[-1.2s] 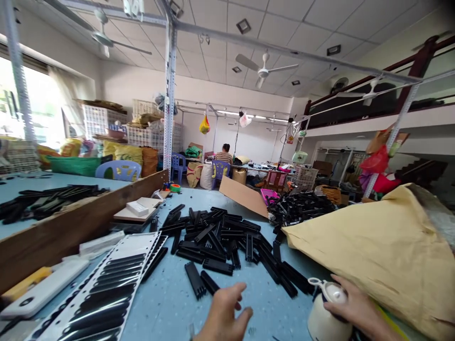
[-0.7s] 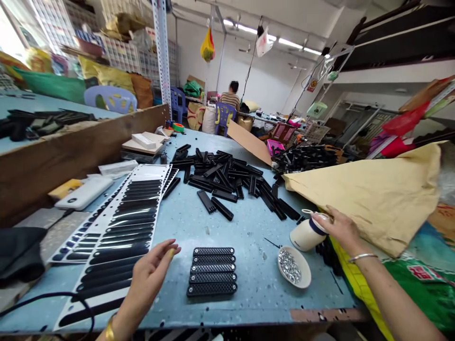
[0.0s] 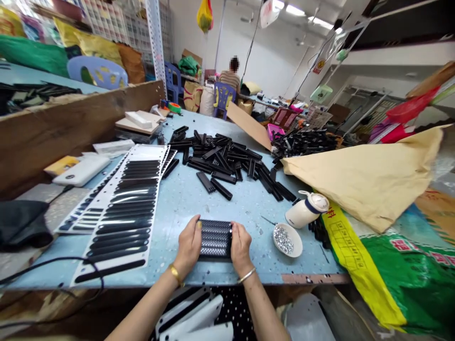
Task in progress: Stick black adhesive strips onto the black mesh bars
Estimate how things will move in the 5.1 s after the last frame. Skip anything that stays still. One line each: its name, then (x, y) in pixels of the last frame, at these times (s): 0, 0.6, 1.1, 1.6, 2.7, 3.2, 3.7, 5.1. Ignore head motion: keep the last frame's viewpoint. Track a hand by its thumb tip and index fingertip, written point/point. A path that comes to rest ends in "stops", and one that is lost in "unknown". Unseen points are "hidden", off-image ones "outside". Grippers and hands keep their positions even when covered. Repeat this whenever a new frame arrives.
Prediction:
white backing sheet with a few black strips: (193, 316) outside outside outside hidden (210, 303) stops
black adhesive strip: hidden (184, 338) outside outside hidden (213, 282) (230, 272) (209, 253)
black adhesive strip: hidden (186, 317) (183, 322) (185, 326) hidden hidden hidden (188, 296)
black adhesive strip: hidden (187, 299) (189, 306) (190, 310) hidden hidden hidden hidden
left hand: (201, 222)/(204, 215) (158, 329)/outside (171, 319)/(173, 324) outside unknown
right hand: (237, 223)/(229, 224) outside outside outside/(177, 339) (238, 278)/(234, 269) (213, 292)/(211, 275) (236, 277)/(232, 270) (224, 255)/(219, 251)

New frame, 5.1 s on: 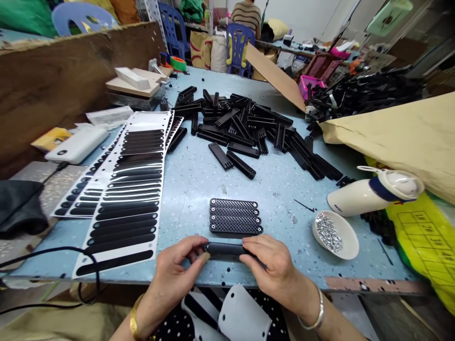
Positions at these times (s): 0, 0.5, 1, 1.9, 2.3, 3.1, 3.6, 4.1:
left hand: (204, 252)/(208, 242) (205, 254)/(207, 245) (205, 252)/(209, 239) (205, 251)/(207, 244) (205, 251)/(209, 243) (204, 253)/(209, 249) (205, 253)/(209, 247) (215, 259)/(217, 247)
right hand: (246, 254)/(238, 249) (242, 254)/(234, 250) (242, 253)/(233, 250) (241, 253)/(234, 251) (240, 252)/(233, 252) (242, 254)/(234, 244) (259, 261)/(255, 243) (254, 258)/(252, 243)

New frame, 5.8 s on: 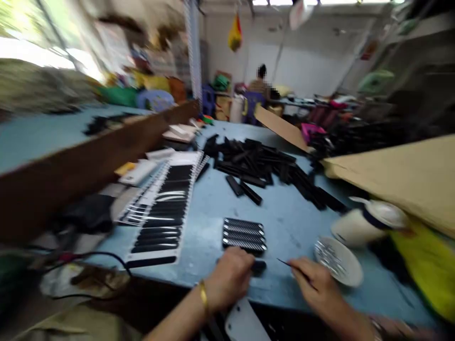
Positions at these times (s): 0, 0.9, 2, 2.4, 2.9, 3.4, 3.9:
thin black pick tool: (286, 263) (272, 278) (268, 279) (297, 263) (301, 267) stops
left hand: (254, 274)/(255, 275) (252, 266)/(260, 269) (255, 268)/(262, 261) (255, 268)/(261, 265) (251, 271)/(262, 257) (243, 265)/(246, 273) (243, 266)/(247, 274)
right hand: (298, 273)/(288, 276) (285, 281)/(282, 296) (274, 280)/(266, 289) (306, 272)/(295, 259) (267, 267)/(269, 275) (269, 268)/(271, 277) (270, 268)/(273, 278)

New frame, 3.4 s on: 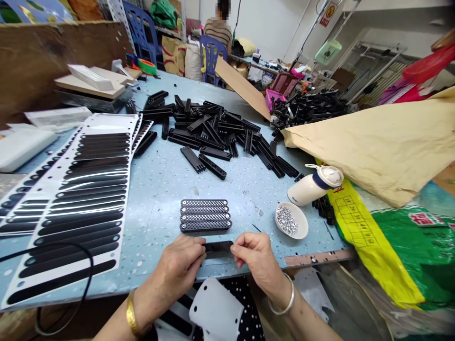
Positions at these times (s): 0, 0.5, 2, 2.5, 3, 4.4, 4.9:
white backing sheet with a few black strips: (210, 309) (210, 309) hidden hidden outside outside outside

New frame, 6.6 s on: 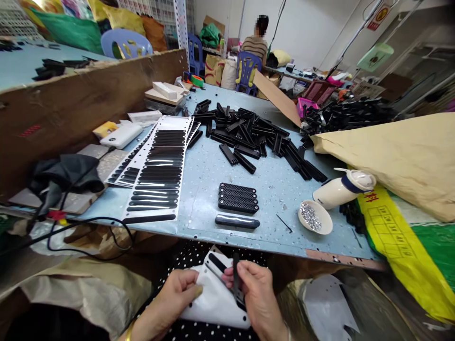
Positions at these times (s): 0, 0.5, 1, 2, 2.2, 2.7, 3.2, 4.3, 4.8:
white backing sheet with a few black strips: (215, 296) (220, 260) stops
black adhesive strip: (237, 279) (230, 243) (242, 218) (233, 207) stops
left hand: (209, 289)/(209, 298) (221, 240)/(220, 246) (216, 209)/(215, 207) (216, 207)/(221, 204) (216, 208)/(220, 205) (216, 206)/(221, 204) (216, 206)/(221, 204) (217, 206)/(221, 203) (217, 206)/(224, 203)
right hand: (238, 263)/(232, 271) (238, 249)/(236, 239) (262, 224)/(258, 218) (245, 209)/(241, 204) (244, 209)/(240, 205) stops

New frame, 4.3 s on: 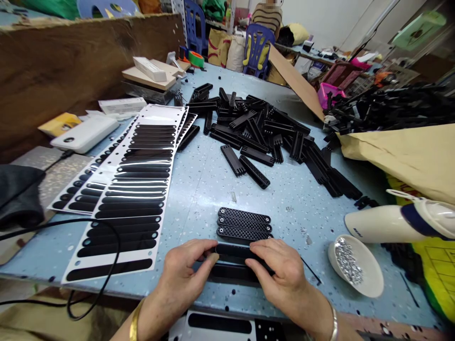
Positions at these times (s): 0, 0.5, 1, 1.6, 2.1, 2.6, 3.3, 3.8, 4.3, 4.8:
white backing sheet with a few black strips: (217, 327) (217, 327) (217, 327) (217, 327) (217, 327) (217, 327) outside outside outside hidden
black mesh bar: (235, 256) (236, 254) (236, 253) (237, 254) (245, 252) (245, 259) stops
black adhesive strip: (235, 250) (236, 249) (236, 248) (237, 249) (245, 248) (245, 254) (245, 254) (245, 254) (245, 254) hidden
black adhesive strip: (220, 324) (220, 324) (220, 324) (220, 324) (220, 324) (220, 324) outside outside (238, 293) (241, 253)
left hand: (214, 252)/(220, 245) (215, 252)/(226, 247) (214, 254)/(226, 248) (216, 254)/(227, 249) (217, 255)/(225, 247) (210, 267)/(216, 251) outside outside (235, 303)/(225, 312) (232, 248)/(221, 258)
right hand: (253, 258)/(247, 253) (251, 256)/(246, 251) (253, 256)/(247, 247) (261, 258)/(247, 246) (292, 253)/(281, 253) (297, 278)/(286, 273) outside outside (239, 320)/(224, 294) (260, 270)/(251, 257)

